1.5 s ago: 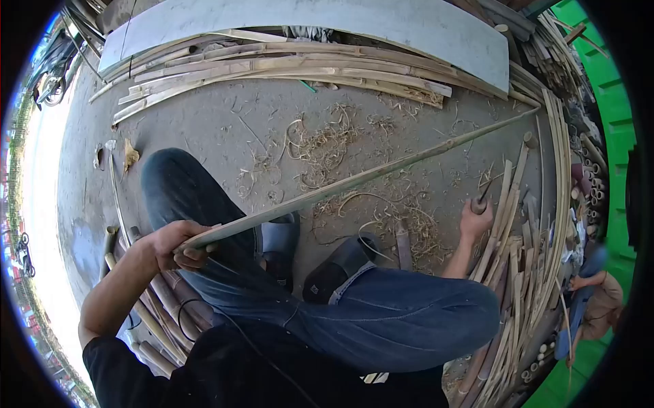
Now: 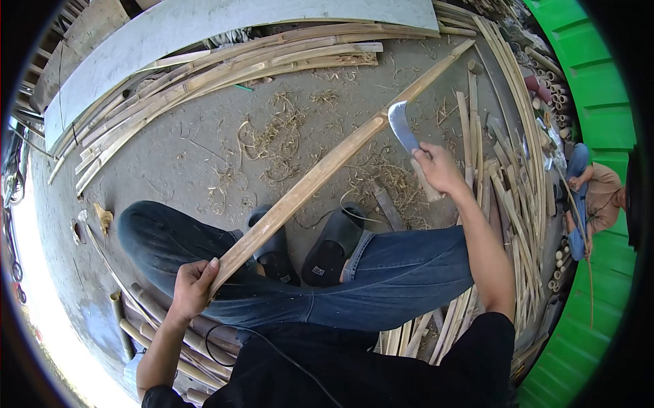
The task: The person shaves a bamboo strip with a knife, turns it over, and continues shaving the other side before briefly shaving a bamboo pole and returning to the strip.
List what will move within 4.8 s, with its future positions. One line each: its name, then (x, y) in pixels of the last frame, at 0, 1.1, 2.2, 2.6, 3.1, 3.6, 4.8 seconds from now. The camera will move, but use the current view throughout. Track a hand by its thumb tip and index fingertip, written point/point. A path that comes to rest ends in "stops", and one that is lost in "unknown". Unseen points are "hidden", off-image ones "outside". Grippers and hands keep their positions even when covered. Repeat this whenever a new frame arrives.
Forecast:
long split bamboo strip: (339, 156) (338, 158) (335, 151) (343, 147) (331, 153) (351, 142) (341, 160)
curved knife with wooden handle: (414, 149) (394, 149) (395, 145) (334, 213) (367, 158) (413, 134) (404, 138)
left hand: (216, 260)/(217, 286) (223, 261)/(218, 286) (185, 258)/(207, 284) (185, 258)/(218, 276) (181, 250)/(215, 277) (188, 249)/(220, 278) (220, 258)/(223, 275)
right hand: (413, 152)/(412, 154) (395, 150)/(394, 167) (368, 174)/(372, 195) (340, 218)/(346, 223) (369, 166)/(373, 184) (404, 135)/(402, 156) (402, 139)/(409, 138)

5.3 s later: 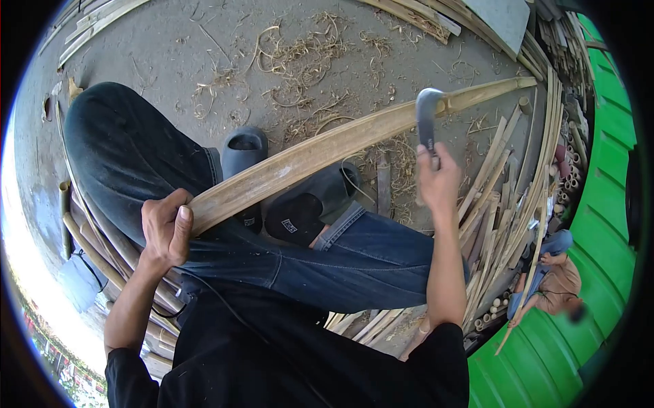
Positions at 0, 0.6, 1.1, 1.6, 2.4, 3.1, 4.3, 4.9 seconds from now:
long split bamboo strip: (368, 130) (367, 147) (400, 129) (384, 134) (394, 129) (437, 116) hidden hidden
curved knife with wooden handle: (426, 143) (428, 153) (310, 228) (426, 174) (286, 238) (272, 250) hidden hidden
left hand: (191, 204)/(186, 215) (156, 216)/(186, 220) (120, 223)/(177, 210) (115, 215)/(177, 209) (126, 155)/(196, 212) (192, 149)/(218, 218) (350, 255)/(335, 113) unknown
right hand: (428, 147)/(430, 156) (411, 156)/(418, 164) (312, 251)/(328, 240) (382, 190)/(391, 196) (287, 258)/(311, 250) (274, 267)/(296, 258) unknown

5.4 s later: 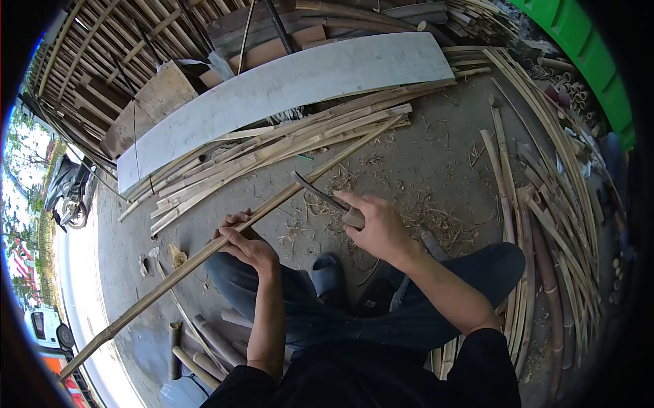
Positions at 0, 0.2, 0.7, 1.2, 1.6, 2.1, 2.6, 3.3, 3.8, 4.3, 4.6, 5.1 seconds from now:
long split bamboo strip: (227, 238) (225, 258) (242, 271) (245, 267) (245, 258) (246, 255) (250, 256) (250, 260) (252, 261) (254, 258) (246, 262) (235, 259)
curved knife with wooden handle: (332, 202) (327, 218) (373, 192) (394, 196) (380, 184) (349, 208) (359, 202) (346, 217) (360, 208) (358, 208) (387, 179) (389, 177)
left hand: (222, 231)/(222, 226) (242, 243)/(235, 234) (251, 258)/(239, 251) (203, 287)/(198, 280) (192, 282)/(206, 277) (188, 279)/(203, 277) (198, 280)/(200, 280) (203, 287)/(196, 280) (205, 290)/(194, 282) (202, 288)/(195, 281) (202, 287)/(194, 279) (194, 275)/(197, 272)
right hand: (353, 230)/(346, 197) (344, 230)/(344, 202) (372, 209)/(376, 196) (390, 215)/(396, 209) (375, 200)/(389, 190) (353, 227)/(364, 212) (366, 222)/(373, 204) (358, 239)/(363, 217) (368, 227)/(372, 208) (368, 227)/(372, 212) (395, 192)/(399, 190) (391, 191)/(400, 180)

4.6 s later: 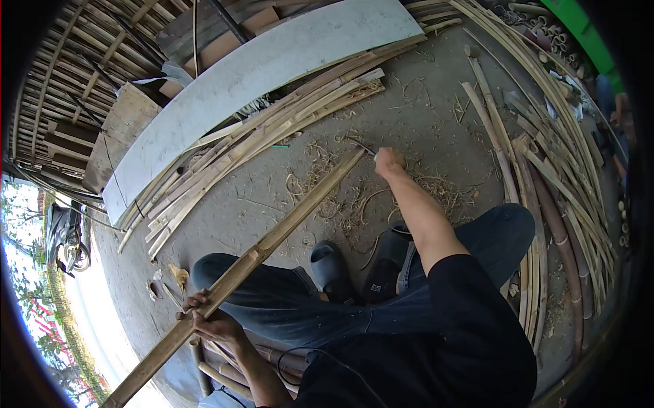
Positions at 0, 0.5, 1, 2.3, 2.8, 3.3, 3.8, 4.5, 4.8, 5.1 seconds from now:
long split bamboo strip: (233, 277) (223, 275) (234, 254) (222, 259) (224, 267) (230, 260) (235, 257) (246, 268) (250, 261) (248, 258)
curved knife with wooden handle: (370, 152) (371, 150) (382, 160) (372, 145) (358, 154) (388, 150) (377, 158) (369, 170) (360, 172) (370, 168)
left hand: (196, 313)/(186, 307) (187, 302)/(189, 297) (174, 294)/(185, 289) (176, 290)/(179, 290) (182, 298)/(184, 294) (179, 293)/(178, 291) (166, 297)/(157, 285) (132, 337)/(144, 338) (124, 333)/(136, 333) (123, 329)/(134, 329)
right hand: (381, 165)/(385, 161) (376, 166)/(384, 151) (385, 175)/(393, 167) (382, 157)/(385, 148) (377, 168)/(379, 159) (398, 167)/(401, 155) (386, 175)/(394, 166) (383, 187)/(384, 176) (376, 185)/(377, 173) (383, 182)/(383, 169)

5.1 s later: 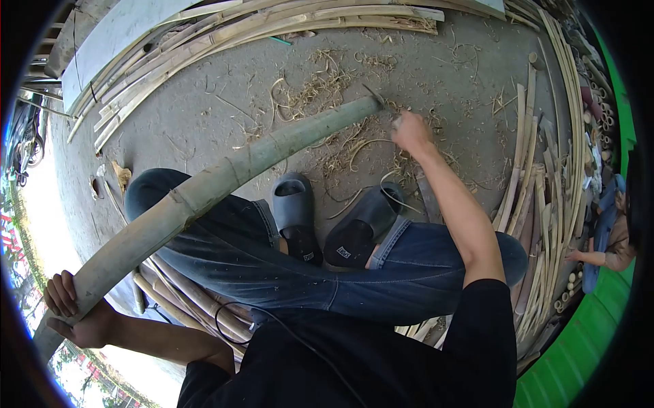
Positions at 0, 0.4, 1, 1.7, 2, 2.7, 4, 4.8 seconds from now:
long split bamboo strip: (199, 194) (197, 193) (201, 189) (197, 189) (196, 189) (197, 186) (199, 175) (84, 285)
curved knife with wooden handle: (388, 111) (392, 108) (392, 120) (397, 114) (389, 117) (391, 111) (399, 110) (430, 83)
left hand: (50, 319)/(61, 315) (48, 320)/(57, 312) (52, 300)/(64, 300) (54, 298)/(68, 300) (56, 294)/(69, 296) (66, 283)/(76, 284) (54, 287)/(67, 292) (70, 302)/(71, 232)
right hand: (396, 136)/(401, 120) (404, 132)/(407, 121) (397, 143)/(405, 130) (399, 139)/(404, 128) (397, 144)/(404, 135) (386, 144)/(395, 132) (406, 135)/(410, 127) (422, 114)/(430, 99)

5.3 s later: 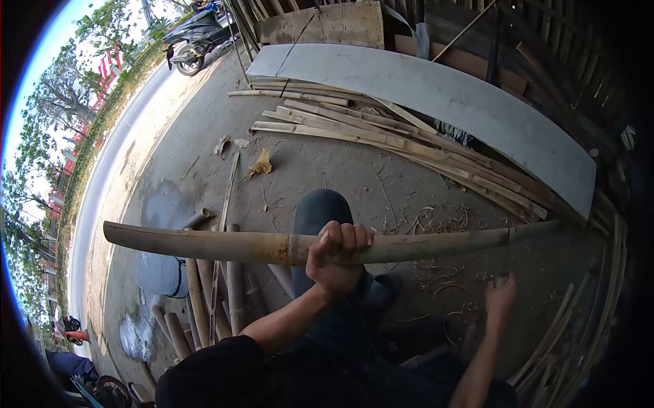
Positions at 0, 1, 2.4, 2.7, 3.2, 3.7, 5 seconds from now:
long split bamboo strip: (342, 249) (446, 261) (426, 266) (420, 266) (436, 251) (440, 259) (431, 247)
curved knife with wooden handle: (505, 267) (531, 255) (508, 244) (506, 249) (506, 260) (521, 250) (521, 247)
left hand: (322, 237)/(332, 253) (338, 269)/(337, 273) (336, 293)/(330, 291) (334, 285)/(330, 283) (337, 260)/(333, 263) (353, 266)/(345, 269) (328, 243)/(324, 256)
right hand: (491, 282)/(507, 271) (518, 276)/(526, 272) (509, 268)/(516, 251) (514, 265)/(522, 251) (498, 281)/(509, 271) (515, 273)/(521, 269) (507, 267)/(513, 261)

